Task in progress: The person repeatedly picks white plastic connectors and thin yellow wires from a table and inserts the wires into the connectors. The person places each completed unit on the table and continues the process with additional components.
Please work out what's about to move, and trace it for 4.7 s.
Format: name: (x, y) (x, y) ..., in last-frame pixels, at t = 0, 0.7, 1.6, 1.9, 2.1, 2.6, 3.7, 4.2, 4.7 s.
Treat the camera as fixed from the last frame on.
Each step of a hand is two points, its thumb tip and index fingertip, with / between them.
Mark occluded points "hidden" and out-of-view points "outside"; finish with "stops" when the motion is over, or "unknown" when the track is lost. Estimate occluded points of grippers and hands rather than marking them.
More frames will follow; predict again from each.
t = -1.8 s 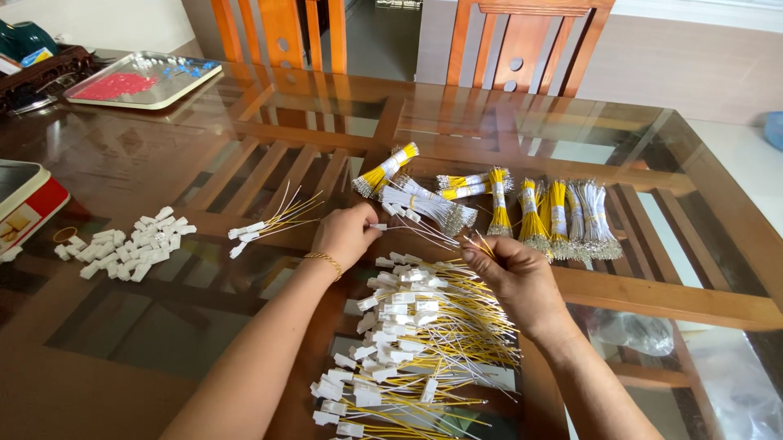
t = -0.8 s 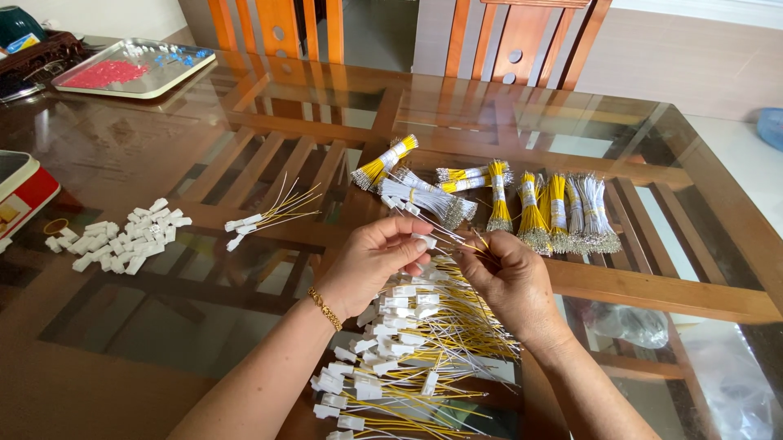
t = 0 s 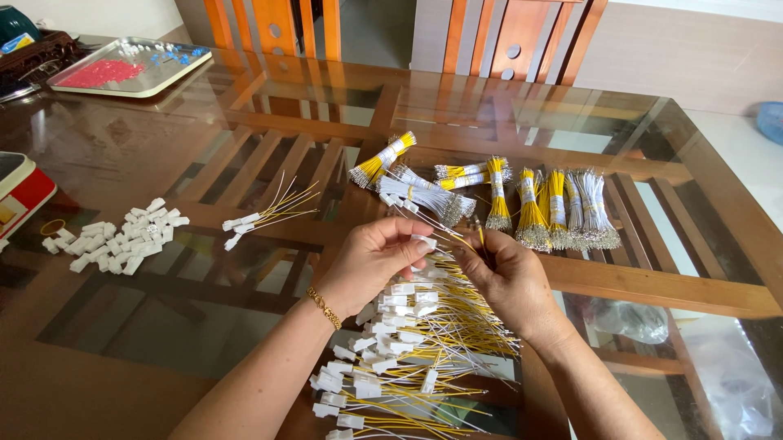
white connector with wire lead: (425, 242) (429, 250) (430, 252) (341, 304) stops
white connector with wire lead: hidden hidden hidden hidden hidden (409, 221) (431, 240) (434, 245) (437, 250)
few loose yellow wires: (473, 242) (464, 246) (464, 248) (505, 223) (508, 217) (493, 227) (475, 239) (468, 244) (470, 245)
left hand: (426, 248)/(429, 232) (431, 255)/(435, 240) (437, 259)/(440, 246) (407, 232)/(416, 215) (404, 205)/(413, 202) (412, 227)/(410, 224) (429, 240)/(436, 232) stops
right hand: (459, 258)/(459, 261) (454, 258)/(453, 259) (453, 262)/(457, 264) (487, 232)/(482, 239) (499, 229)/(500, 220) (482, 237)/(481, 238) (459, 253)/(462, 247) (456, 250)/(455, 250) (461, 259)/(464, 253)

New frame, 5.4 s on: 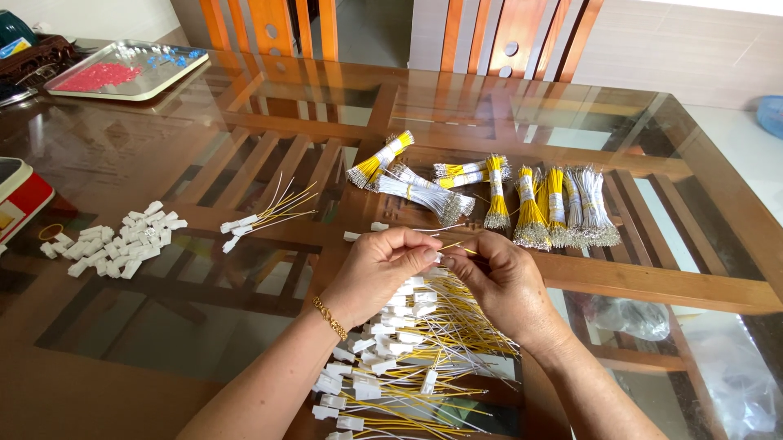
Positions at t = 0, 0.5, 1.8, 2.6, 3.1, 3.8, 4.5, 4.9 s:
white connector with wire lead: (351, 236) (351, 236) (379, 228) (424, 248) (433, 255) (434, 252) (423, 259) hidden
left hand: (434, 252)/(439, 244) (430, 246)/(437, 240) (371, 238)/(376, 223) (419, 232)/(423, 261) (427, 235)/(425, 265) (430, 233)/(431, 265) (419, 230)/(413, 261) (384, 239)/(384, 228)
right hand: (449, 264)/(454, 264) (447, 261)/(450, 263) (457, 258)/(454, 252) (460, 260)/(463, 258) (458, 264)/(459, 261) (459, 261)/(460, 258) (488, 240)/(479, 234) (514, 226)/(507, 220)

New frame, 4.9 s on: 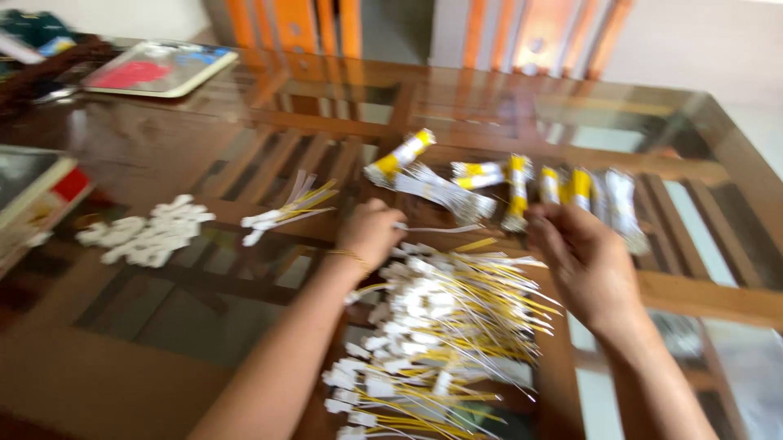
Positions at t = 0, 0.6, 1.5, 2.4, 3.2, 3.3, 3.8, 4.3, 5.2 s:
white connector with single white wire: (399, 226) (277, 163) (251, 187) stops
small bunch of wired connectors: (281, 214) (281, 214) (299, 204) (409, 191) hidden hidden hidden hidden hidden
connector with yellow and white wires: (252, 237) (252, 237) (252, 237) (252, 237) (242, 237) (241, 237) (368, 216) (429, 254) hidden
left hand: (400, 234)/(401, 223) (281, 170)/(278, 161) (283, 224)/(291, 211) (409, 210)/(429, 195) (301, 229)/(296, 204) (264, 241)/(247, 219) (385, 216)/(383, 224) (444, 258)/(435, 263) (426, 283)/(433, 273)
right hand: (534, 225)/(527, 218) (480, 262)/(478, 252) (420, 338)/(445, 267) (441, 341)/(452, 289) (439, 427)/(455, 312) outside/(459, 324) (442, 421)/(443, 336) outside/(443, 364) (485, 329)/(489, 307)

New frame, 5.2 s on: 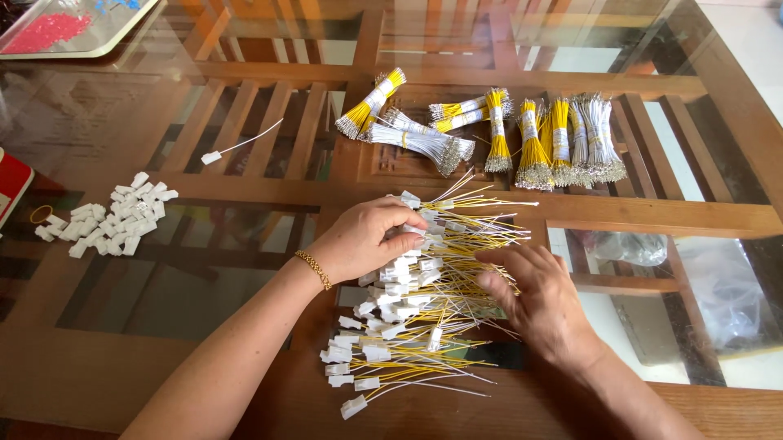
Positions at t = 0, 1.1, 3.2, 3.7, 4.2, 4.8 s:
yellow wire bundles with white wrap: (372, 101) (372, 101) (366, 109) (387, 96) (369, 98) (387, 92)
white wire bundles: (421, 139) (421, 139) (423, 151) (402, 116) (410, 98) (428, 112)
pair of yellow wire bundles: (459, 114) (459, 114) (459, 114) (473, 99) (464, 96) (465, 85)
yellow wire bundle with white wrap: (498, 130) (498, 130) (498, 130) (496, 105) (494, 77) (499, 3)
left hand: (415, 242)/(421, 231) (345, 275)/(342, 265) (389, 151)/(409, 127) (387, 151)/(377, 145) (411, 119)/(397, 117) (405, 152)/(390, 99)
right hand: (477, 281)/(479, 258) (456, 248)/(461, 236) unknown

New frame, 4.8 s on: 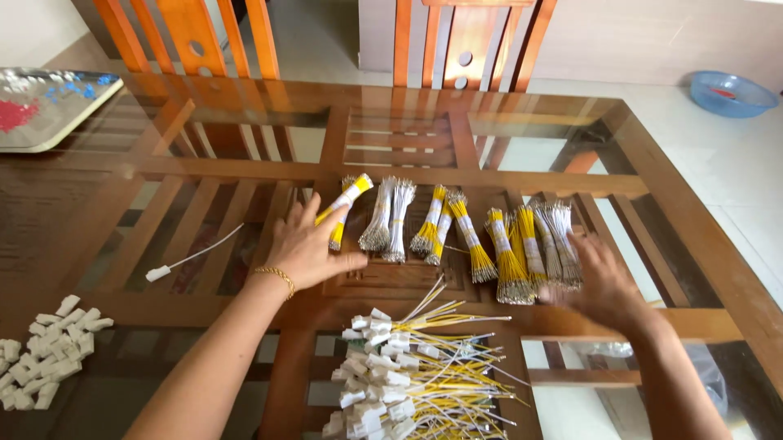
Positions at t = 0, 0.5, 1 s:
yellow wire bundles with white wrap: (344, 202) (354, 201) (360, 200)
group of yellow and white wire bundles: (535, 249) (487, 213) (491, 218)
left hand: (366, 262)/(348, 204) (383, 258)/(359, 220) (387, 263)/(385, 225)
right hand: (532, 293)/(561, 224) (481, 254)/(503, 204) (472, 257)/(477, 225)

